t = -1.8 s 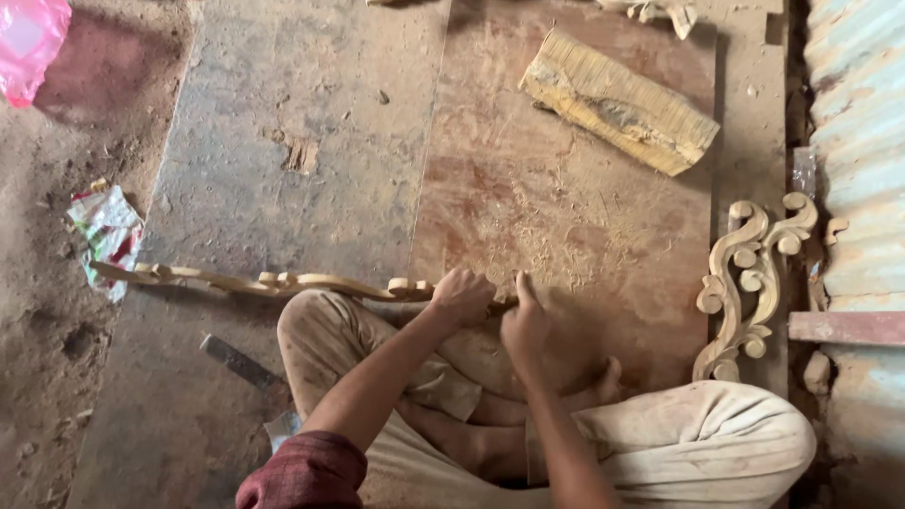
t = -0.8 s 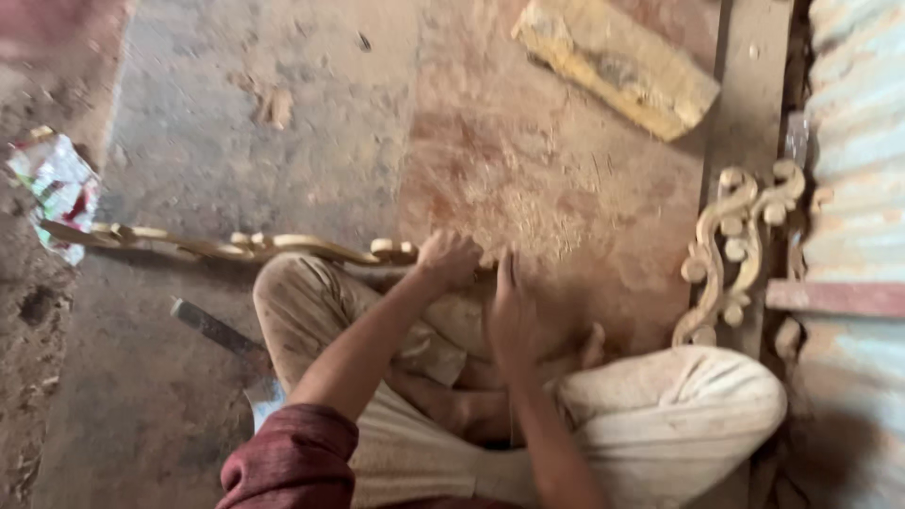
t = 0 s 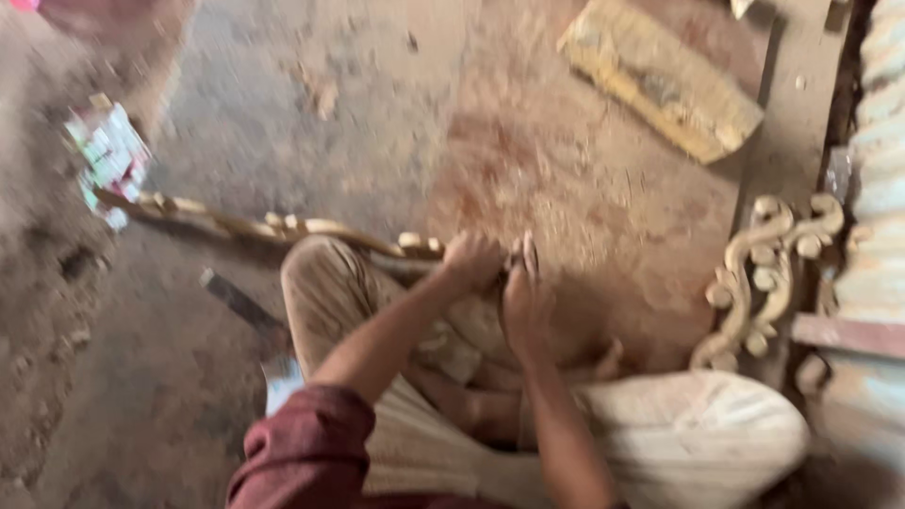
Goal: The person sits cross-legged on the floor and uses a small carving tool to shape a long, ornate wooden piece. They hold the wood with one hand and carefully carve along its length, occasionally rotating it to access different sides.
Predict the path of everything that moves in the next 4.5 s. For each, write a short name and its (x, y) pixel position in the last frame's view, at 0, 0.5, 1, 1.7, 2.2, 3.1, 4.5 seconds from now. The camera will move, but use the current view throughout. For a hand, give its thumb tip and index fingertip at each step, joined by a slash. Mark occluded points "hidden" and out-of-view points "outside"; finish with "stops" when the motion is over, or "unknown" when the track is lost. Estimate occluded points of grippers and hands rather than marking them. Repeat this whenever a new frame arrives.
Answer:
long thin carved wooden scroll strip: (308, 226) (304, 228) (311, 228) (305, 222) (322, 214) (476, 127) (467, 128)
small dark smoothing tool: (526, 257) (525, 262) (548, 285) (534, 286) (578, 316) (521, 323) (518, 316)
left hand: (493, 279)/(487, 270) (494, 264)/(490, 257) (488, 268)/(488, 256) (494, 263)/(490, 255) (461, 254)/(439, 245) (494, 263)/(487, 252) (485, 203)/(476, 192)
right hand: (513, 277)/(518, 246) (524, 279)/(524, 251) (552, 291)/(552, 250) (533, 310)/(533, 280) (573, 333)/(574, 301) (497, 327)/(512, 304) (515, 322)/(520, 314)

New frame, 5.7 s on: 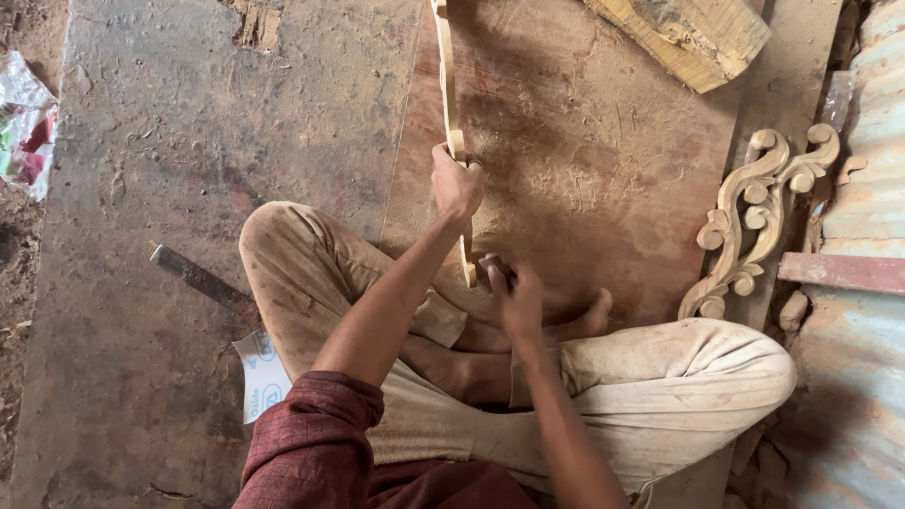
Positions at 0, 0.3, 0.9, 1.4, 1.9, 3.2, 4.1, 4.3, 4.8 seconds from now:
small dark smoothing tool: (496, 271) (493, 277) (487, 261) (479, 251) (480, 262) (478, 273) (473, 259) (478, 264) (478, 279)
right hand: (492, 267)/(489, 258) (491, 274)/(486, 260) (479, 272)/(477, 268) (479, 277)/(470, 268) (468, 275)/(465, 261) (472, 279)/(467, 266) (466, 270)/(463, 267) (473, 267)/(468, 266) (465, 270)/(467, 256)

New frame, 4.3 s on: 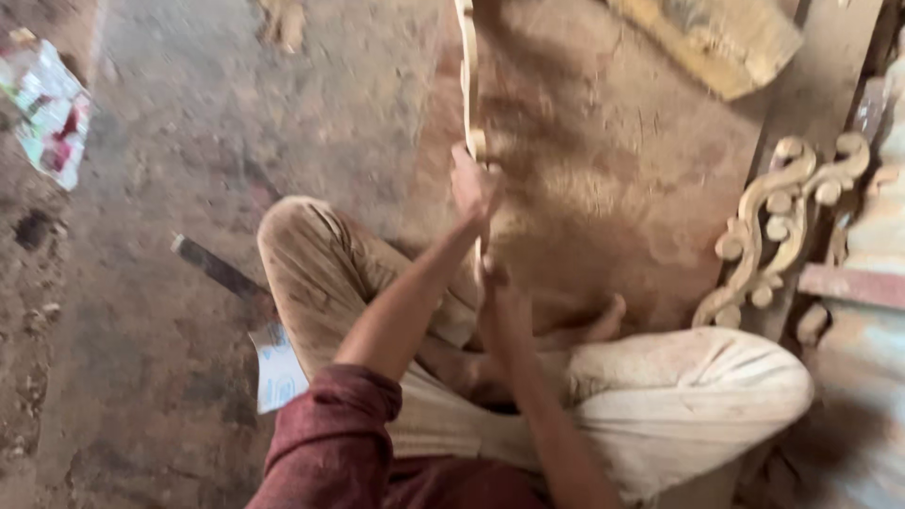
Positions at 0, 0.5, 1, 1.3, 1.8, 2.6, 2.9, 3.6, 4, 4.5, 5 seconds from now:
small dark smoothing tool: (493, 271) (492, 287) (494, 295) (491, 290) (492, 286) (490, 261) (489, 276) (499, 290) (500, 305) (496, 279) (495, 278)
right hand: (488, 275)/(483, 273) (480, 277)/(483, 263) (483, 282)/(481, 273) (483, 275)/(481, 263) (482, 279)/(481, 265) (487, 279)/(484, 278) (484, 288)/(485, 287) (497, 284)/(484, 286) (497, 296)/(492, 286) (491, 287)/(484, 287) (488, 292)/(484, 289)

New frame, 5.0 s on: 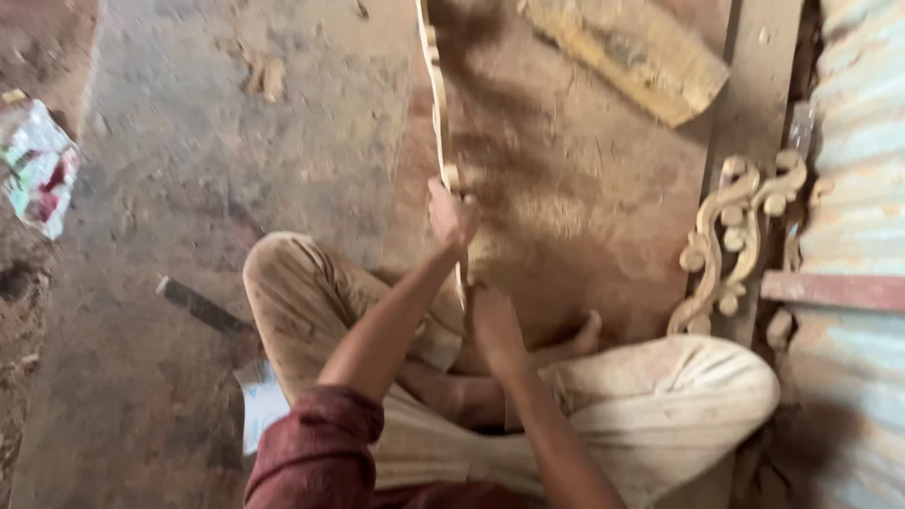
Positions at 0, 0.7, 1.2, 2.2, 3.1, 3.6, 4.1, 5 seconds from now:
long thin carved wooden scroll strip: (440, 110) (434, 109) (436, 118) (440, 123) (309, 138) (245, 247) (270, 181) (270, 335)
small dark smoothing tool: (479, 294) (474, 288) (470, 298) (477, 324) (509, 331) (509, 331) (524, 317) (519, 287)
left hand: (467, 202)/(445, 186) (466, 205)/(444, 192) (463, 202)/(442, 189) (464, 200)/(444, 185) (437, 237)/(443, 210) (442, 258)/(447, 244) (421, 230)/(412, 204) (419, 301)/(417, 293)
right hand: (473, 308)/(470, 306) (471, 310)/(475, 322) (474, 313)/(470, 310) (470, 339)/(467, 309) (508, 335)/(509, 317) (508, 333)/(507, 318) (514, 323)/(555, 288) (497, 292)/(511, 257)

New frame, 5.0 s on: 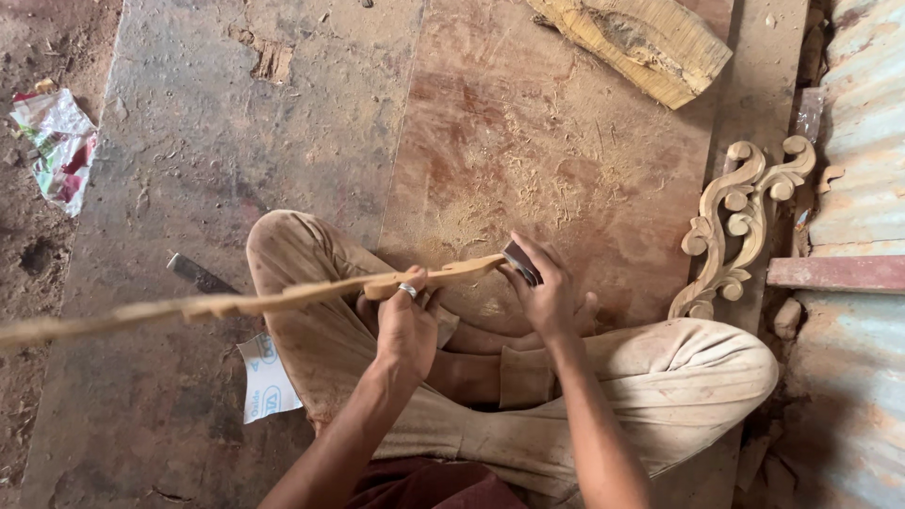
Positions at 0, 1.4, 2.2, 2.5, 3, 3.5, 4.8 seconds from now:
long thin carved wooden scroll strip: (276, 301) (428, 264) (442, 256) (441, 256) (440, 259) (264, 354) (264, 354)
small dark smoothing tool: (520, 263) (522, 245) (517, 234) (517, 228) (485, 254) (496, 249) (482, 241)
left hand: (421, 274)/(420, 266) (415, 288)/(413, 286) (437, 276)/(436, 263) (439, 277)/(436, 269) (445, 271)/(437, 266) (411, 267)/(410, 254) (431, 262)/(431, 258)
right hand: (498, 268)/(514, 233) (517, 247)/(519, 242) (511, 233)/(516, 227) (510, 235)/(511, 228) (477, 251)/(474, 242) (493, 250)/(491, 234) (486, 245)/(478, 233)

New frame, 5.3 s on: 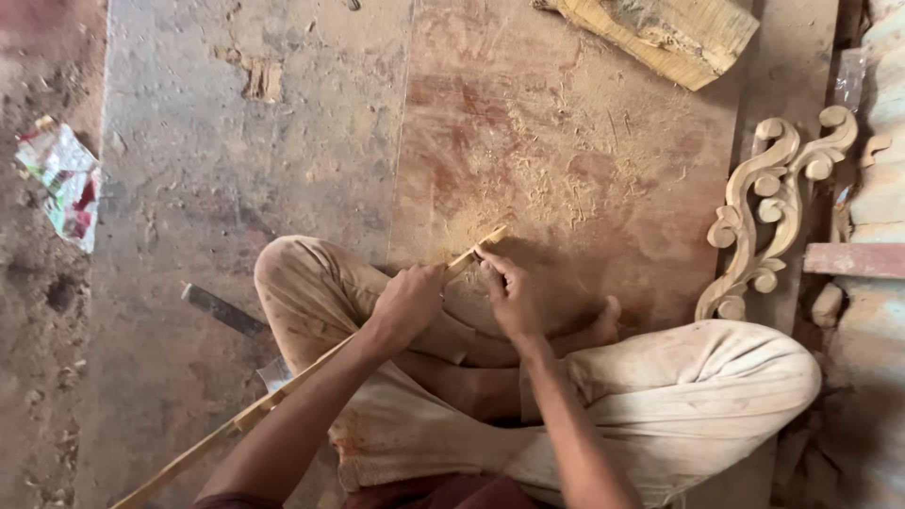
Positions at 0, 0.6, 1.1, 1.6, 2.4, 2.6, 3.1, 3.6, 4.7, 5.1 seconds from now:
small dark smoothing tool: (488, 264) (486, 252) (489, 267) (488, 257) (489, 243) stops

